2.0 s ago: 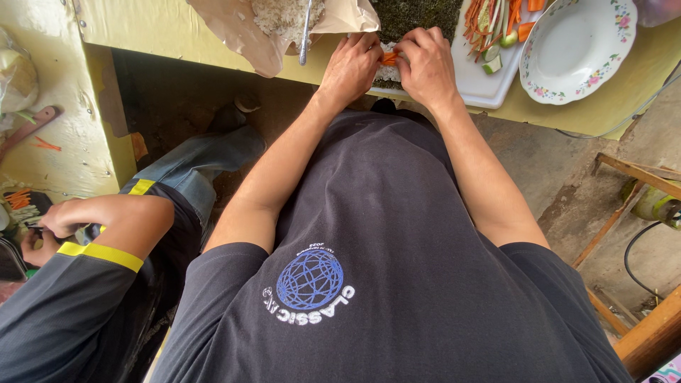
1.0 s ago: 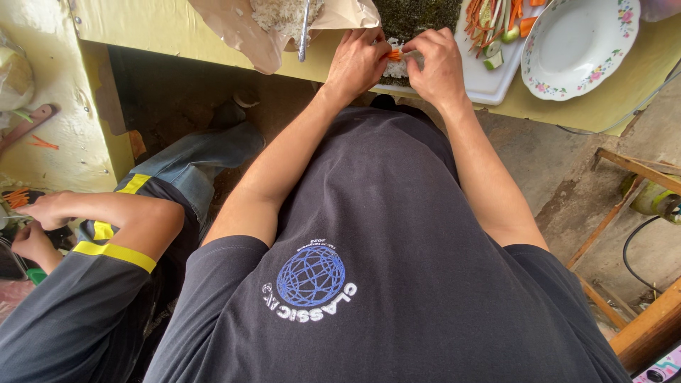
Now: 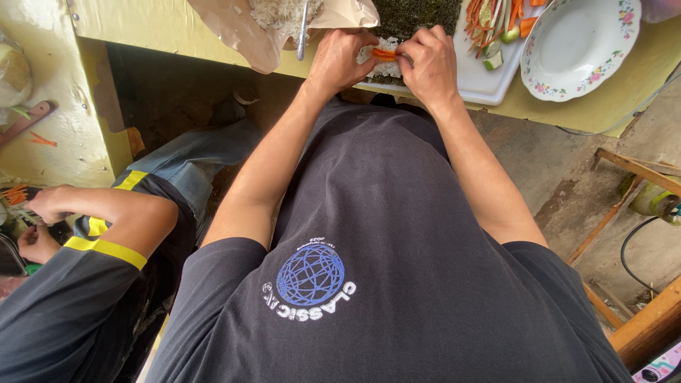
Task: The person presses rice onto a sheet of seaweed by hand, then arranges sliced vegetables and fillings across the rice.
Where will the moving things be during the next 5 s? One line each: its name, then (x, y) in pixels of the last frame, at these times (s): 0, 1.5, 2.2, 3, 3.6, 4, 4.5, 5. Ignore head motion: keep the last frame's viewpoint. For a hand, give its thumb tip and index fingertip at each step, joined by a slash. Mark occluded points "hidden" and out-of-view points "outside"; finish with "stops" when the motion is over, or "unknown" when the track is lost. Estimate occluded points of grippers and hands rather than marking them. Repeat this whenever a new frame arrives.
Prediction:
left hand: (374, 59)/(374, 43) (372, 56)/(364, 45) (370, 55)/(360, 46) (366, 57)/(360, 49) (369, 73)/(360, 55) (368, 66)/(364, 63) (367, 63)/(362, 59) (363, 61)/(363, 57)
right hand: (400, 54)/(400, 53) (395, 57)/(397, 55) (373, 65)/(381, 56) (378, 62)/(382, 65) (380, 64)/(381, 64) stops

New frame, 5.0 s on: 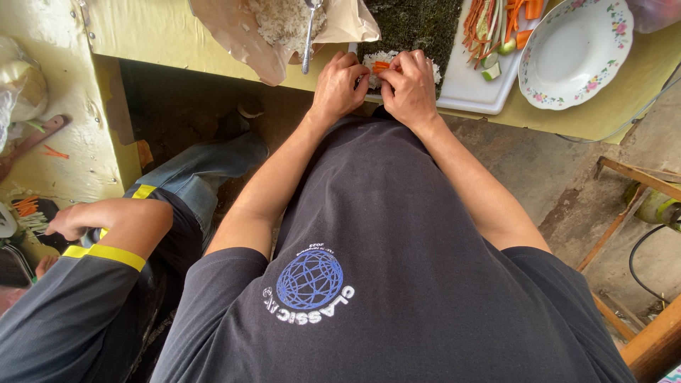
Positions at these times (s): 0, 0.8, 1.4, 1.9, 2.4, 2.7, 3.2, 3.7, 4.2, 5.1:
bunch of orange carrot strips: (381, 67) (379, 66) (382, 64) (388, 60) (389, 61) (394, 62) (387, 63) (393, 68) (399, 71) (411, 71)
thin orange carrot strip: hidden hidden hidden outside (534, 2) (404, 61) hidden hidden hidden hidden
left hand: (365, 75)/(365, 72) (366, 74)/(359, 74) (373, 69)/(378, 58) (374, 65)/(377, 55) (371, 64)/(375, 53) (379, 71)/(382, 46) (383, 71)/(380, 67) (382, 72)/(379, 66) (390, 74)/(386, 68) (408, 72)/(403, 69)
right hand: (384, 80)/(384, 79) (404, 80)/(408, 81) (520, 12)/outside (520, 2)/outside (532, 8)/(534, 1) (421, 62)/(414, 56) (393, 67)/(392, 67) (403, 70)/(405, 69) (409, 72)/(409, 71) (417, 73)/(419, 66)

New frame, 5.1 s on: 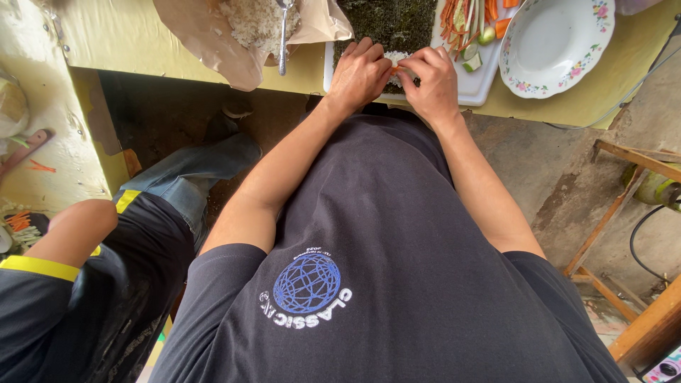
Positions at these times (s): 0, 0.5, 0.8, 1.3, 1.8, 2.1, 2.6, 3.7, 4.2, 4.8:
bunch of orange carrot strips: (394, 70) (393, 67) (391, 69) (391, 69) (381, 69) (380, 68) (381, 67) (376, 63) (376, 69) (387, 71)
thin orange carrot strip: hidden hidden hidden hidden hidden hidden hidden (495, 7) (450, 37) (401, 68)
left hand: (391, 71)/(386, 68) (394, 73)/(389, 69) (391, 72)/(386, 64) (389, 74)/(388, 68) (374, 75)/(373, 61) (368, 70)/(367, 62) (367, 74)/(372, 61) (352, 72)/(360, 58) (374, 77)/(373, 57) (372, 69)/(370, 67)
right hand: (400, 72)/(401, 64) (399, 67)/(403, 65) (408, 66)/(409, 65) (402, 62)/(407, 61) (403, 66)/(407, 65) (397, 66)/(404, 64) (494, 12)/outside outside (403, 65)/(399, 67) (414, 59)/(412, 57)

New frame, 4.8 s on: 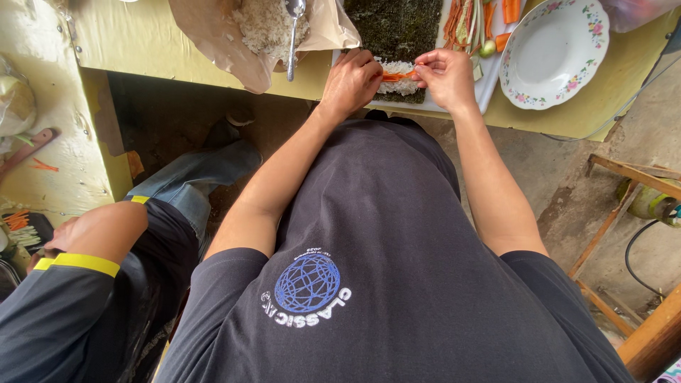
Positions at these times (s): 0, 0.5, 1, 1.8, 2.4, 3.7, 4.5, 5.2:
left hand: (379, 75)/(377, 72) (379, 73)/(376, 73) (395, 81)/(392, 74) (393, 80)/(390, 73) (394, 76)/(392, 72) (379, 82)/(373, 73) (375, 78)/(371, 73) (354, 78)/(356, 56)
right hand: (419, 66)/(416, 64) (412, 67)/(410, 62) (405, 72)/(409, 67) (420, 73)/(416, 69) (414, 70)/(417, 69) (433, 57)/(438, 61) (480, 23)/(485, 13) (410, 77)/(409, 73)

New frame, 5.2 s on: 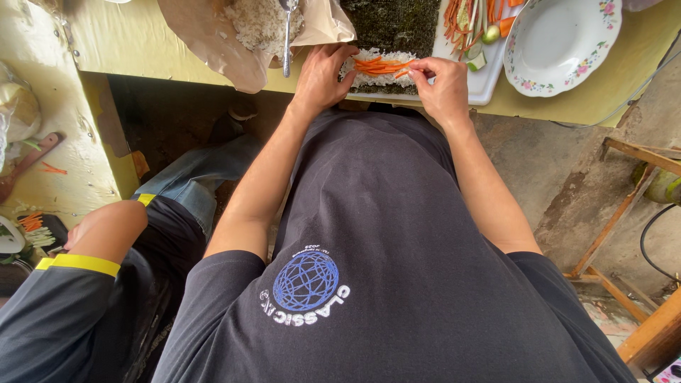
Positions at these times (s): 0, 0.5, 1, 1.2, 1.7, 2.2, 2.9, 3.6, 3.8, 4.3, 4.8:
bunch of orange carrot strips: (380, 67) (387, 68) (396, 67) (394, 69) (380, 68) (370, 70) (381, 68) (399, 65) (399, 67) stops
left hand: (352, 72)/(353, 49) (368, 77)/(366, 65) (388, 75)/(383, 69) (384, 77)/(379, 71) (353, 76)/(351, 50) (351, 69)/(354, 53) (360, 70)/(360, 62) (392, 72)/(394, 59) (391, 71)/(394, 61) (391, 74)/(385, 73) (395, 73)/(390, 66)
right hand: (410, 69)/(408, 65) (414, 68)/(413, 66) (415, 67)/(414, 64) (474, 39)/(473, 36) (487, 26)/(499, 14) (381, 77)/(382, 68) (412, 65)/(412, 63) (412, 65)/(411, 62) (416, 66)/(416, 58) (402, 68)/(408, 64) (402, 65)/(404, 64)

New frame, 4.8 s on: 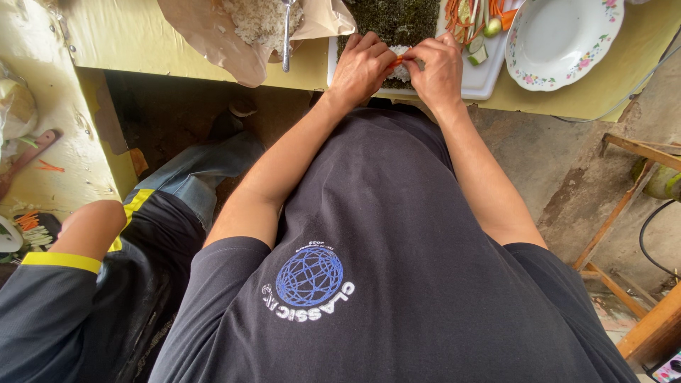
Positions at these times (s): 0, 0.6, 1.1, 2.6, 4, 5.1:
pale green cucumber strip: hidden hidden hidden outside (490, 17) (485, 10)
left hand: (397, 66)/(391, 58) (386, 56)/(388, 53) (367, 62)/(372, 58) (364, 64)/(366, 55) (361, 72)/(362, 67) (358, 74)/(360, 69)
right hand: (403, 58)/(406, 57) (408, 60)/(405, 58) (399, 65)/(400, 62) (482, 4)/(483, 2) outside outside

